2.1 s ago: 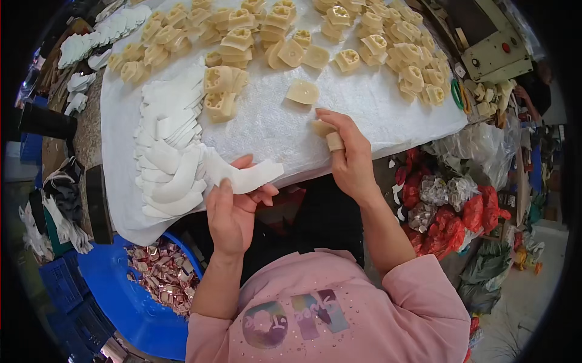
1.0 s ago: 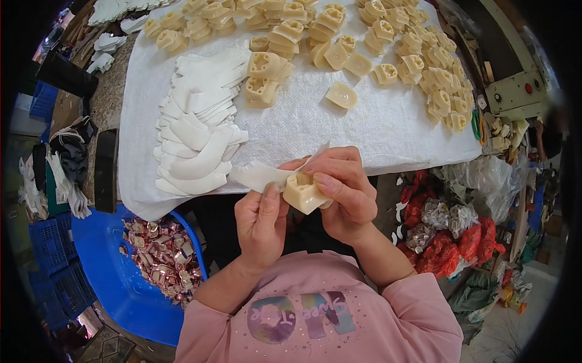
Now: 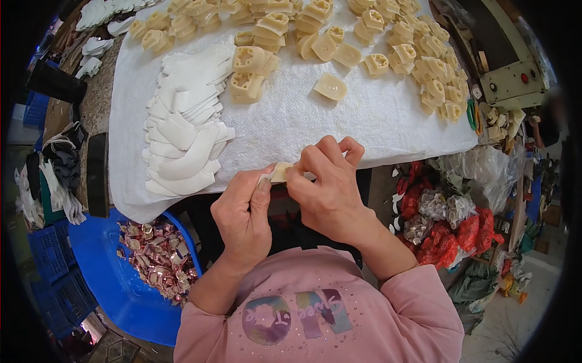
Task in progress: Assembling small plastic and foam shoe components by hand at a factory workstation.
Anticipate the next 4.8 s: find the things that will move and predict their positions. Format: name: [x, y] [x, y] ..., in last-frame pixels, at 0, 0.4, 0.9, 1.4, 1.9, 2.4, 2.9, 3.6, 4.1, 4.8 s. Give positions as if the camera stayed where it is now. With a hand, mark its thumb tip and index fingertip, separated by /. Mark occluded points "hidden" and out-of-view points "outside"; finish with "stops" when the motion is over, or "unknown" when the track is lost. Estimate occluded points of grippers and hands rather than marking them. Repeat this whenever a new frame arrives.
beige plastic shoe heel: [283, 172] [281, 170] [282, 193] [269, 179] [291, 200] [287, 178] [291, 200] [290, 190] [293, 196] [283, 194]
curved white and metallic pink strip: [266, 179] [270, 175] [274, 191] [267, 187] [302, 178] [298, 171] [296, 201] [278, 179] [290, 191] [281, 186]
left hand: [266, 180]/[269, 171] [260, 186]/[266, 164] [287, 191]/[275, 192] [263, 192]/[264, 186] [279, 204]/[281, 205] [276, 190]/[280, 187] [292, 205]/[282, 209] [283, 184]/[278, 175] [291, 191]/[284, 188] [282, 191]/[288, 157]
right hand: [295, 190]/[296, 189] [292, 178]/[291, 173] [297, 203]/[294, 200] [281, 208]/[281, 188] [325, 174]/[307, 168] [308, 181]/[287, 173] [294, 202]/[285, 179] [296, 177]/[292, 171] [299, 200]/[305, 189] [285, 207]/[281, 175]

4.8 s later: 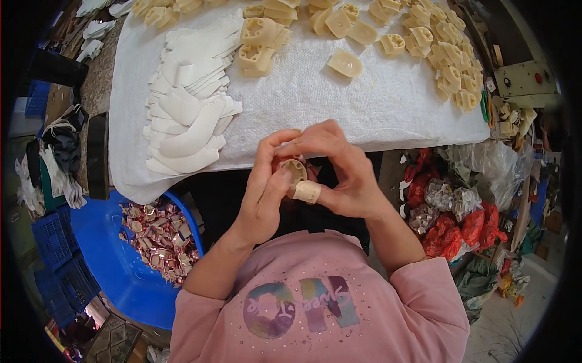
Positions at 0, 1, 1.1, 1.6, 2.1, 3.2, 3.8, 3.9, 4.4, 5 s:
beige plastic shoe heel: [293, 172] [290, 175] [288, 176] [279, 160] [291, 167] [281, 160] [193, 177] [155, 198] hidden hidden
curved white and metallic pink strip: [291, 164] [287, 168] [281, 169] [275, 158] [289, 181] [282, 147] [197, 169] [159, 190] hidden hidden
curved white and metallic pink strip: [197, 134] [197, 134] [197, 134] [197, 134] [197, 134] [197, 134] [197, 134] [197, 134] [197, 134] [258, 80]
left hand: [293, 169]/[299, 134] [277, 163]/[272, 132] [277, 164]/[271, 132] [284, 195]/[260, 116] [297, 179]/[284, 145] [299, 154]/[269, 146] [207, 174]/[178, 161] [164, 190]/[143, 183] [134, 212]/[120, 203] [178, 130]/[176, 102]
right hand: [295, 187]/[292, 152] [296, 175]/[274, 152] [293, 179]/[274, 152] [285, 170]/[299, 144] [307, 137]/[297, 147] [300, 144]/[278, 139] [279, 130]/[270, 105] [276, 131]/[258, 109] [223, 134]/[200, 127] [284, 124]/[274, 100]

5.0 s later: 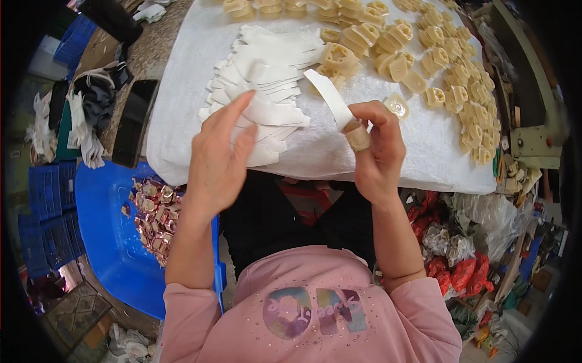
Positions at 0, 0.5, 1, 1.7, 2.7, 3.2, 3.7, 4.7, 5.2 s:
beige plastic shoe heel: [396, 106] [390, 108] [404, 146] [352, 186] [341, 170] [348, 177] [345, 187] [354, 185] [348, 193]
curved white and metallic pink strip: [333, 102] [313, 152] [317, 151] [325, 165] [329, 172] [337, 175] [335, 185] [363, 180] [357, 195]
left hand: [252, 123]/[251, 95] [303, 138]/[316, 124] [306, 149]/[325, 138] [329, 176]/[349, 161] [331, 177]/[334, 162] [338, 180]/[340, 165] [348, 188]/[337, 187] [343, 193]/[348, 191] [341, 195]/[340, 195]
right hand: [344, 147]/[347, 124] [404, 125]/[401, 91] [400, 155]/[410, 135] [356, 182]/[376, 176] [350, 185]/[355, 188] [347, 191]/[355, 183] [348, 196]/[349, 189] [375, 189]/[357, 173] [365, 181]/[352, 167]

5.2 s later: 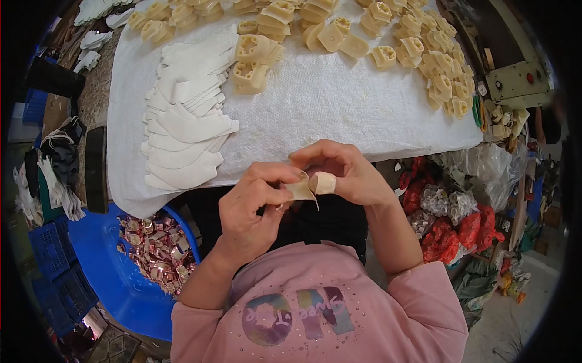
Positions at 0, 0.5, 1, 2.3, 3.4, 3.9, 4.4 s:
beige plastic shoe heel: [298, 189] [304, 185] [302, 176] [294, 184] [286, 178] [284, 174] [300, 192]
curved white and metallic pink strip: [309, 189] [291, 185] [282, 172] [289, 168] [279, 168] [281, 166] [290, 204]
left hand: [290, 193]/[284, 194] [297, 189]/[288, 179] [295, 175]/[290, 167] [281, 182]/[287, 146] [256, 175]/[270, 130] [303, 206]/[263, 133] [291, 196]/[292, 165]
right hand: [310, 172]/[297, 159] [298, 158]/[289, 147] [303, 168]/[304, 160] [300, 182]/[298, 153] [297, 180]/[280, 151] [286, 176]/[293, 163] [312, 170]/[309, 175]

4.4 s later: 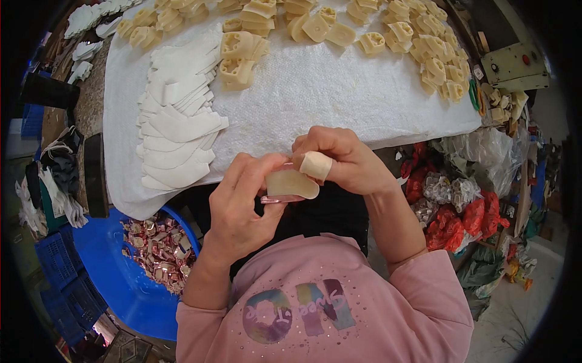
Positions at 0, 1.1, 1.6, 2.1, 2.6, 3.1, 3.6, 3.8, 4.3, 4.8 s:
beige plastic shoe heel: [291, 184] [281, 174] [230, 175] [138, 240] hidden hidden hidden hidden hidden hidden
curved white and metallic pink strip: [282, 197] [279, 158] [235, 160] [136, 230] hidden hidden hidden hidden hidden hidden
curved white and metallic pink strip: [185, 126] [185, 126] [185, 126] [185, 126] [185, 126] [179, 130] [170, 148] [184, 149] [224, 137] [231, 135]
curved white and metallic pink strip: hidden hidden hidden hidden hidden hidden [162, 152] [171, 149] [207, 125] [199, 141]
left hand: [284, 189]/[281, 157] [295, 171]/[269, 170] [244, 174]/[212, 167] [146, 231]/[133, 236] [137, 248]/[116, 250] [167, 176]/[157, 156] [181, 160]/[174, 135] [183, 153]/[185, 119] [227, 153]/[211, 113] [194, 133]/[219, 115]
right hand: [301, 161]/[300, 166] [293, 156]/[278, 145] [363, 231]/[315, 157] [325, 362]/[320, 321] [258, 182]/[241, 139] [211, 131]/[204, 125] [231, 144]/[205, 138] [238, 158]/[212, 149] [249, 151]/[233, 136] [260, 147]/[253, 136]

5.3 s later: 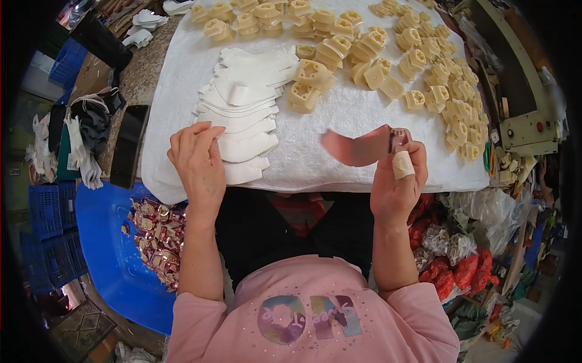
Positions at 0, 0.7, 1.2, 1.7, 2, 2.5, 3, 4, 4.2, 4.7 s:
curved white and metallic pink strip: [360, 149] [301, 157] [308, 159] [307, 166] [310, 168] [313, 165] [306, 172] [310, 181] [315, 183] [319, 191]
beige plastic shoe heel: [391, 87] [393, 87] [369, 133] [383, 126] [378, 133] [365, 186] [330, 195] [322, 181] [323, 181] [325, 194]
beige plastic shoe heel: [375, 76] [375, 76] [349, 136] [344, 107] stops
left hand: [211, 142]/[214, 121] [304, 158]/[316, 145] [292, 158]/[311, 143] [287, 161]/[309, 151] [288, 163]/[311, 153] [291, 164]/[308, 152] [295, 182]/[315, 168] [299, 184]/[302, 176] [308, 190]/[310, 175] [321, 194]/[320, 182]
right hand: [402, 152]/[399, 146] [397, 107]/[403, 94] [375, 140]/[374, 117] [387, 139]/[388, 122] [391, 147]/[388, 133] [367, 188]/[379, 168] [338, 193]/[349, 186] [333, 198]/[334, 190] [332, 200]/[332, 194] [335, 202]/[332, 194]

